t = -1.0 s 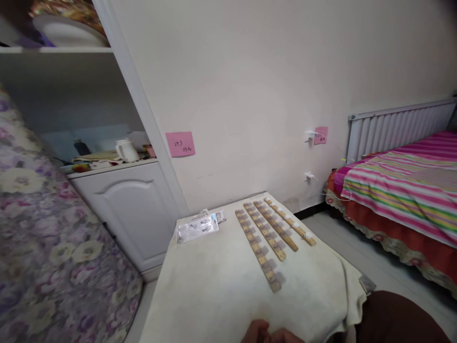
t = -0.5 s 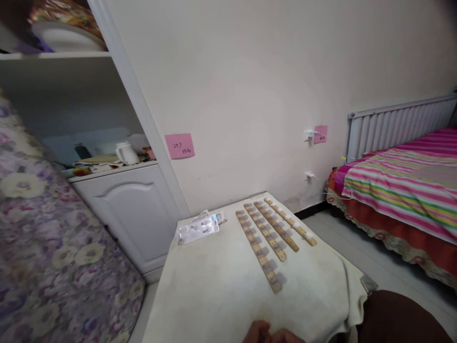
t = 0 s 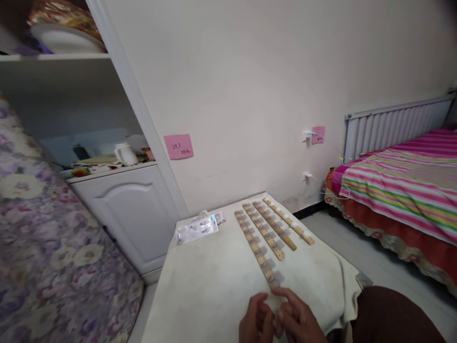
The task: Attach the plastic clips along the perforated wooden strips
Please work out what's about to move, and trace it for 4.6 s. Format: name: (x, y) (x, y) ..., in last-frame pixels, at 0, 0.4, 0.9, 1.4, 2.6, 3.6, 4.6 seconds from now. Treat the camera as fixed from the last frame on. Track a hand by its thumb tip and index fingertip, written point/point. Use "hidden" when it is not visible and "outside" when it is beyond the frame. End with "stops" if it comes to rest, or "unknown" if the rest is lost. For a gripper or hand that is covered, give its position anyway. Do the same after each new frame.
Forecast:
right hand: (276, 309)/(270, 292) (282, 276)/(288, 236) (288, 256)/(294, 221) (287, 258)/(293, 223) (289, 284)/(286, 275) (281, 278)/(283, 276) (274, 290)/(280, 294)

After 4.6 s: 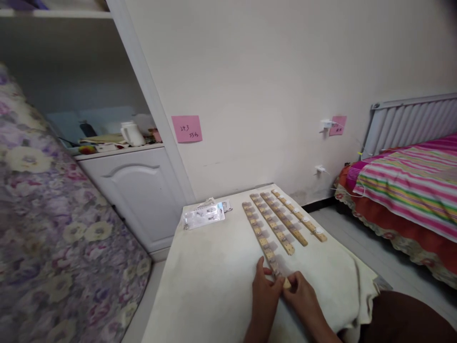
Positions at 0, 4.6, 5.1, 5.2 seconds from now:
perforated wooden strip: (265, 244) hidden (205, 314) (178, 324)
left hand: (279, 277)/(263, 258) (192, 270)/(194, 262) (205, 314)/(192, 296) (193, 332)/(177, 305)

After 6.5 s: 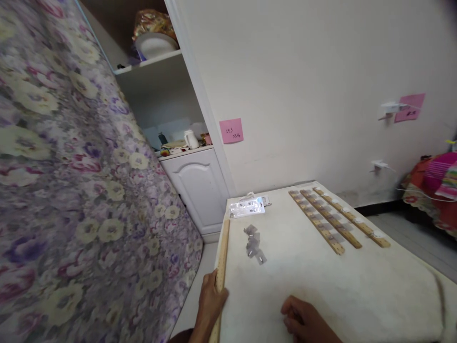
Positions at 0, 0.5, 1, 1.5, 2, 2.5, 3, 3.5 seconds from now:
perforated wooden strip: (221, 272) (223, 253) (223, 252) (224, 251) (225, 252) (221, 278) stops
perforated wooden strip: (316, 221) (316, 221) (318, 216) (318, 215) (317, 215) (312, 215) (309, 226) (290, 249)
left hand: (222, 289)/(219, 270) (224, 284)/(218, 267) (224, 281)/(217, 266) stops
right hand: (288, 324)/(286, 317) (318, 277)/(317, 276) (337, 247)/(345, 246) (338, 243)/(344, 246) (333, 240)/(338, 241) (327, 241)/(329, 241) (319, 256)/(320, 255) (312, 321)/(311, 309)

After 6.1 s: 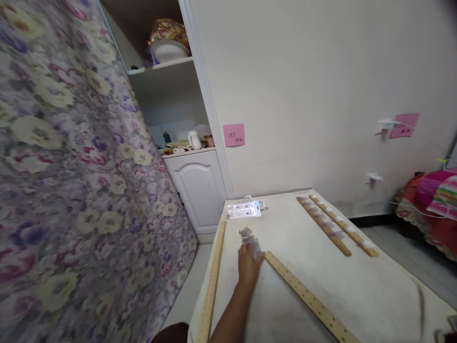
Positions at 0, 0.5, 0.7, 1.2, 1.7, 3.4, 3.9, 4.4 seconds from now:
perforated wooden strip: (214, 276) (214, 276) (214, 276) (214, 271) (215, 275) hidden hidden (221, 252)
perforated wooden strip: hidden hidden hidden (241, 271) hidden (230, 249) stops
perforated wooden strip: (323, 225) (323, 225) (323, 225) (323, 225) (323, 225) (322, 221) (319, 220) (310, 225)
left hand: (261, 254)/(255, 244) (257, 256)/(255, 244) (255, 259)/(252, 246) (219, 282)/(219, 267) (211, 295)/(209, 277) unknown

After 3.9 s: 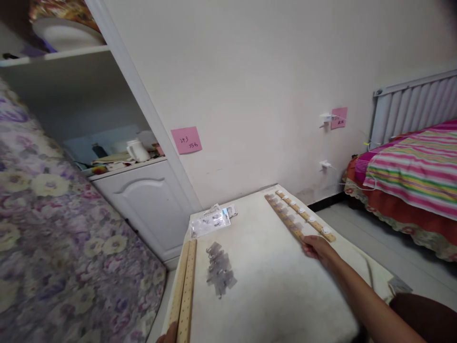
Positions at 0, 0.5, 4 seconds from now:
perforated wooden strip: hidden (177, 298) (167, 324)
perforated wooden strip: (188, 289) (188, 289) (178, 322)
perforated wooden strip: (286, 220) (278, 228) hidden
right hand: (300, 238)/(304, 242) (290, 255)/(294, 254) unknown

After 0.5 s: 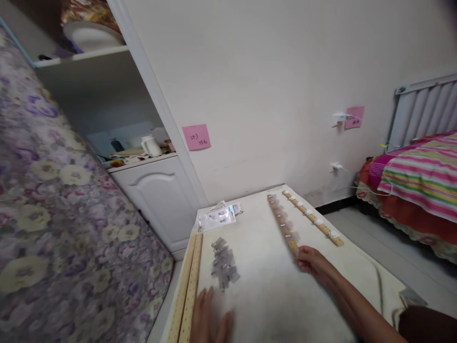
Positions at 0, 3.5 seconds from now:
perforated wooden strip: (183, 286) (173, 309)
perforated wooden strip: (191, 286) (183, 308)
left hand: (220, 313)/(210, 291) (186, 329)/(180, 309)

